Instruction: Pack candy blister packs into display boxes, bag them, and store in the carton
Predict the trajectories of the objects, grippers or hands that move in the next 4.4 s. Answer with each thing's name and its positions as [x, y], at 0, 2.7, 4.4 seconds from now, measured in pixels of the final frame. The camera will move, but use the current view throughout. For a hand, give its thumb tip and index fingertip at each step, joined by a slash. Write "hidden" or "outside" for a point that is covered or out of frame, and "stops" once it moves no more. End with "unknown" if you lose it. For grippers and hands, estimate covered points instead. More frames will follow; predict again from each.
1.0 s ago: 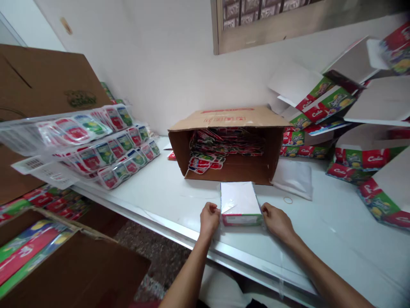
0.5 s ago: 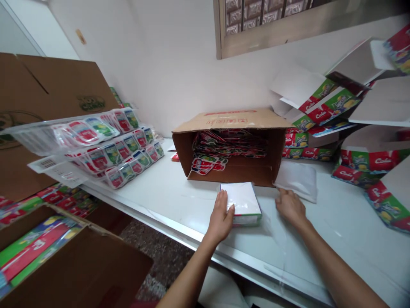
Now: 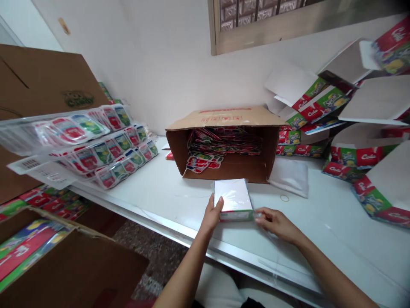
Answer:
closed candy display box in clear plastic bag: [233, 200] [187, 243] hidden
left hand: [221, 198]/[217, 192] [140, 262]/[183, 229] unknown

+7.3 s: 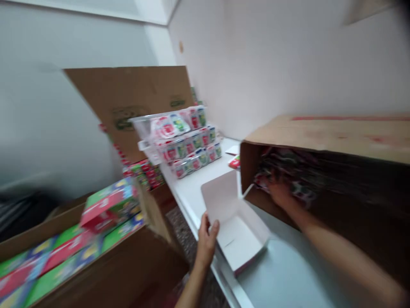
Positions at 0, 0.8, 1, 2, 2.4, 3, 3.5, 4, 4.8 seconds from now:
bunch of red and green candy blister packs: hidden hidden [368, 265] outside outside outside outside outside outside
left hand: [217, 220]/[214, 210] [250, 301]/[250, 282] outside outside outside/[303, 253] outside outside/[330, 284] outside outside

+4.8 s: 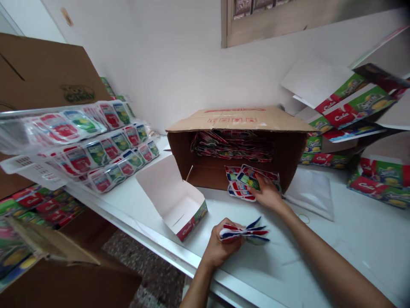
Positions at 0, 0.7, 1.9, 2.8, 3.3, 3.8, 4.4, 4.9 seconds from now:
bunch of red and green candy blister packs: [244, 232] [246, 233] [250, 238] [250, 240] [250, 235] [250, 235] [255, 239] [256, 234]
left hand: [245, 242]/[238, 235] [242, 239]/[232, 214] [245, 246]/[240, 231] [244, 246]/[236, 233] [243, 245]/[225, 211] [243, 247]/[233, 230] [247, 248]/[238, 226] [245, 245]/[236, 229]
right hand: [250, 188]/[251, 182] [263, 212]/[253, 212] [271, 201]/[266, 191] [254, 178]/[253, 180] [259, 221]/[260, 235] [242, 177]/[237, 176] [254, 199]/[247, 197] [253, 192]/[245, 192]

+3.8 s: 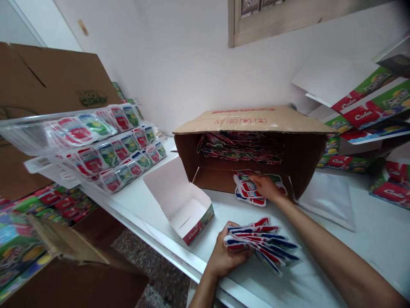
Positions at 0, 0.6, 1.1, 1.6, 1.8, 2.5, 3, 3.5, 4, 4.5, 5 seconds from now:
bunch of red and green candy blister packs: [259, 243] [265, 247] [266, 242] [268, 248] [268, 246] [273, 251] [271, 248] stops
left hand: [253, 255]/[241, 236] [256, 257]/[246, 232] [255, 253]/[244, 236] [256, 258]/[247, 234] [257, 258]/[247, 237] [258, 258]/[238, 214] [257, 260]/[247, 236] [257, 258]/[237, 212] [256, 260]/[244, 233] [258, 260]/[242, 219] [257, 261]/[246, 231]
right hand: [250, 179]/[244, 179] [263, 204]/[255, 201] [263, 196]/[253, 196] [259, 197]/[250, 194] [251, 186]/[244, 180] [272, 219]/[263, 228] [262, 200]/[252, 197] [255, 197]/[249, 192] [270, 205]/[261, 205] [253, 192]/[246, 186] [277, 220]/[270, 230]

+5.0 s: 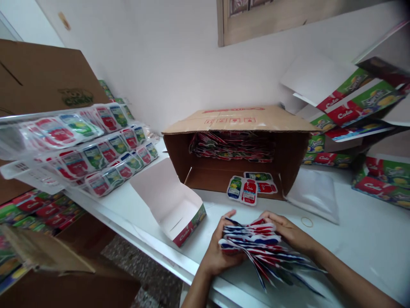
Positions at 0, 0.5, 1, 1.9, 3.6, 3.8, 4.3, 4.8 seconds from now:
bunch of red and green candy blister packs: [261, 246] [263, 247] [262, 249] [258, 233] [257, 235] [254, 228] [171, 198] [172, 205]
left hand: [247, 261]/[237, 231] [248, 261]/[237, 233] [248, 262]/[239, 232] [253, 254]/[228, 209] [256, 272]/[232, 213] [256, 254]/[238, 220] [164, 191]/[167, 195] [161, 200]/[157, 203]
right hand: [265, 219]/[259, 228] [253, 201]/[240, 194] [266, 215]/[257, 223] [321, 243]/[283, 210] unknown

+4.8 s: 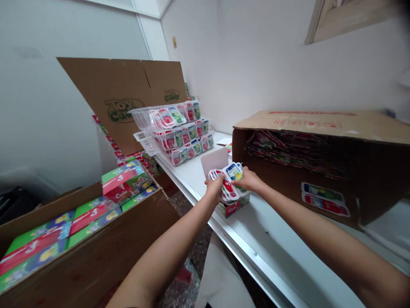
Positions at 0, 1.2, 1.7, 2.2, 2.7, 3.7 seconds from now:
open-lid candy display box with white interior: [231, 198] [231, 196] [249, 215] [251, 218] stops
bunch of red and green candy blister packs: [228, 181] [231, 186] [250, 209] [250, 212] stops
left hand: [221, 175]/[217, 177] [215, 176]/[218, 179] [238, 219]/[227, 208] [240, 220]/[229, 205] [242, 220]/[231, 207] [242, 230]/[232, 218]
right hand: [232, 183]/[241, 173] [229, 196]/[222, 183] [254, 230]/[239, 219] [248, 209]/[243, 207] [249, 221]/[241, 202] [242, 213]/[239, 203]

